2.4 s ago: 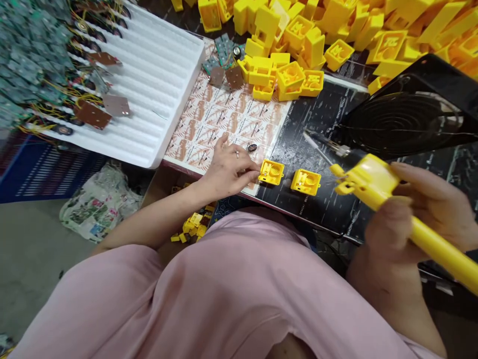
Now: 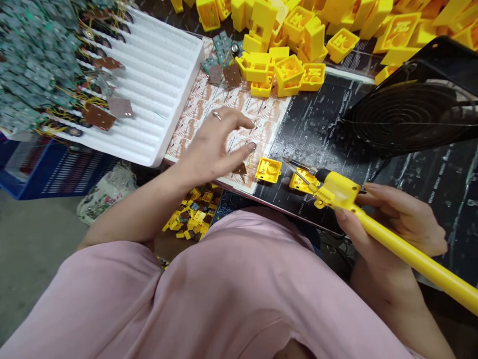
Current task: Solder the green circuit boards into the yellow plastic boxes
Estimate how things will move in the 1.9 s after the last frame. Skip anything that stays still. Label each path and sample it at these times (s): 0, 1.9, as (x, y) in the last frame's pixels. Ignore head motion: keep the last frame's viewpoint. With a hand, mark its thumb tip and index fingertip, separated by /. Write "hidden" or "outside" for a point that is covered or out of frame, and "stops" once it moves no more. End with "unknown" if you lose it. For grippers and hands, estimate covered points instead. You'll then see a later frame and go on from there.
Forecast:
yellow soldering gun: (351, 203) (370, 187)
green circuit board with wired parts: (239, 169) (247, 177)
left hand: (250, 148)/(250, 139) (258, 161)/(258, 163)
right hand: (325, 207)/(371, 183) (337, 209)/(357, 176)

